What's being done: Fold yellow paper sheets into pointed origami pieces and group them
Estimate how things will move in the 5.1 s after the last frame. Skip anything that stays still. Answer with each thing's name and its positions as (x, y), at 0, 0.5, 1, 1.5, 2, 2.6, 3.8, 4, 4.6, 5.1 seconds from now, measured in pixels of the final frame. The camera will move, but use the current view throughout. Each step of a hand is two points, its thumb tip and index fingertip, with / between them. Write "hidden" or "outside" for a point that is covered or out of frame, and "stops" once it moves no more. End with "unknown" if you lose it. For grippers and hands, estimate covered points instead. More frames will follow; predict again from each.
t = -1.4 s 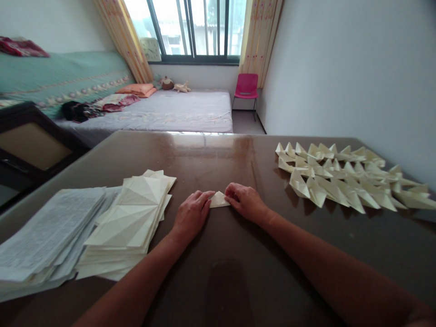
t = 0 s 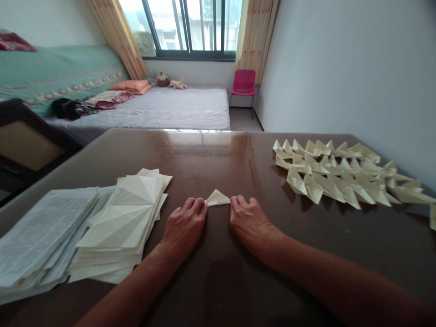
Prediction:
yellow origami paper: (217, 198) (216, 197) (216, 199) (213, 192) (211, 205) (208, 207) (211, 203) (211, 201) (212, 201) (215, 206)
left hand: (201, 214)/(209, 206) (202, 206)/(209, 196) (204, 206)/(208, 199) (204, 200)/(201, 184) (209, 205)/(210, 188) (212, 206)/(215, 192) (208, 205)/(209, 201) (210, 206)/(209, 201) (215, 209)/(214, 207) (220, 216)/(216, 215)
right hand: (236, 215)/(233, 217) (223, 198)/(223, 189) (223, 203)/(223, 194) (219, 195)/(223, 188) (213, 204)/(217, 198) (210, 213)/(210, 199) (221, 202)/(217, 201) (221, 204)/(216, 200) (214, 203)/(217, 195) (213, 203)/(216, 205)

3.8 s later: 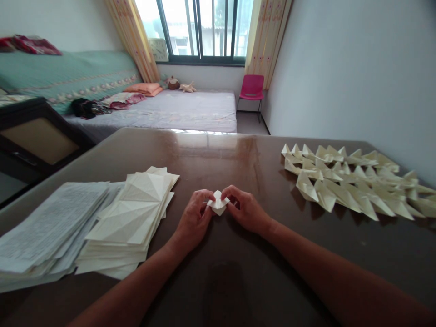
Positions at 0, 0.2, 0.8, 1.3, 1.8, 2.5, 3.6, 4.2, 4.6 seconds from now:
left hand: (214, 206)/(215, 202) (216, 207)/(215, 201) (222, 210)/(220, 209) (227, 218)/(222, 216) (227, 221)/(224, 224) (226, 215)/(219, 211) (214, 206)/(219, 203) (216, 203)/(220, 202) (217, 203)/(222, 200)
right hand: (227, 204)/(223, 202) (228, 205)/(222, 201) (221, 204)/(224, 196) (220, 204)/(223, 207) (221, 203)/(229, 210) (222, 205)/(228, 209) (224, 202)/(223, 208) (224, 199)/(225, 204) (223, 199)/(225, 202)

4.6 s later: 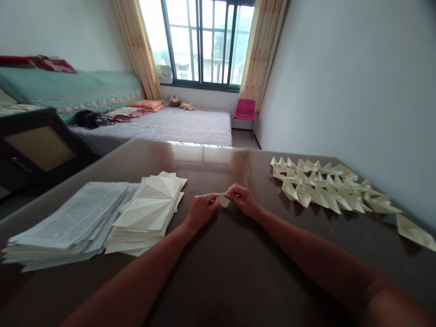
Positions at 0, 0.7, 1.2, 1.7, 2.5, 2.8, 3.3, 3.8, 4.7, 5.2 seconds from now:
yellow origami paper: (223, 200) (233, 214) (229, 208) (235, 219) (235, 217) (235, 218) (236, 207) (235, 203) (234, 204) (233, 212)
left hand: (220, 200)/(223, 199) (228, 211)/(231, 208) (223, 206)/(225, 205) (230, 215)/(233, 210) (230, 215)/(231, 212) (229, 215)/(229, 215) (225, 204)/(223, 202) (225, 208)/(226, 198) (225, 211)/(222, 212) (229, 217)/(224, 220)
right hand: (225, 195)/(226, 200) (236, 211)/(236, 214) (242, 208)/(242, 210) (236, 213)/(235, 213) (238, 213)/(236, 215) (239, 214)/(237, 216) (249, 202)/(247, 203) (249, 200)/(248, 201) (242, 214)/(244, 197) (238, 219)/(237, 218)

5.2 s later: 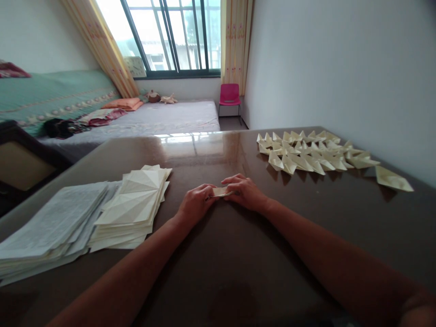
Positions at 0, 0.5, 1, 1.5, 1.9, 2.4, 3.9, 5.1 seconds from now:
yellow origami paper: (220, 192) (223, 186) (222, 187) (220, 188) (219, 186) (223, 183) (274, 140) hidden
left hand: (217, 197)/(212, 200) (219, 193)/(210, 196) (220, 193)/(216, 190) (221, 193)/(218, 194) (217, 190)/(214, 189) (207, 190)/(209, 191) (205, 185)/(208, 180) (161, 196)/(148, 189)
right hand: (226, 196)/(225, 196) (229, 191)/(237, 189) (228, 190)/(233, 178) (224, 192)/(227, 192) (227, 186)/(226, 187) (237, 184)/(238, 177) (271, 138)/(271, 137) (228, 201)/(224, 201)

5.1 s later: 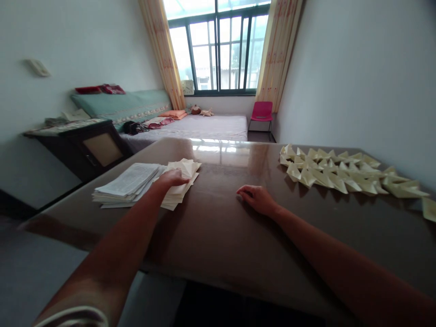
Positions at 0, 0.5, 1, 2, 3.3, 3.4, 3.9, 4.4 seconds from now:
yellow origami paper: (179, 175) (179, 175) (177, 180) (175, 180) (167, 161) (175, 157) (240, 190) (238, 180)
left hand: (191, 180)/(183, 174) (187, 178)/(183, 174) (191, 180)/(184, 173) (181, 179)/(178, 178) (169, 163)/(165, 161) (182, 164)/(180, 161) (238, 178)/(241, 179) (226, 198)/(229, 188)
right hand: (242, 194)/(238, 195) (241, 195)/(238, 195) (241, 195)/(237, 196) (242, 195)/(238, 196) (242, 195)/(238, 196) (243, 195)/(236, 190) (253, 194)/(246, 195) (252, 186)/(254, 192)

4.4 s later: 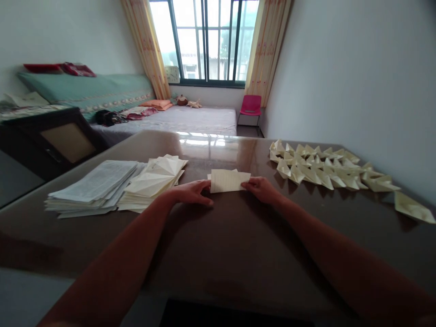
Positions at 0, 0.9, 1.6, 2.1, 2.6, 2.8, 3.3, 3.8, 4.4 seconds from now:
left hand: (215, 200)/(218, 188) (217, 180)/(216, 178) (235, 201)/(236, 187) (233, 201)/(236, 189) (229, 200)/(227, 187) (222, 196)/(218, 192) (216, 189)/(214, 192) (221, 190)/(223, 190) (221, 193)/(222, 195)
right hand: (243, 185)/(245, 191) (237, 178)/(241, 180) (237, 177)/(240, 175) (236, 187)/(230, 175) (245, 194)/(240, 185) (246, 194)/(241, 189) (239, 188)/(239, 183) (236, 191)/(234, 190) (240, 187)/(240, 191)

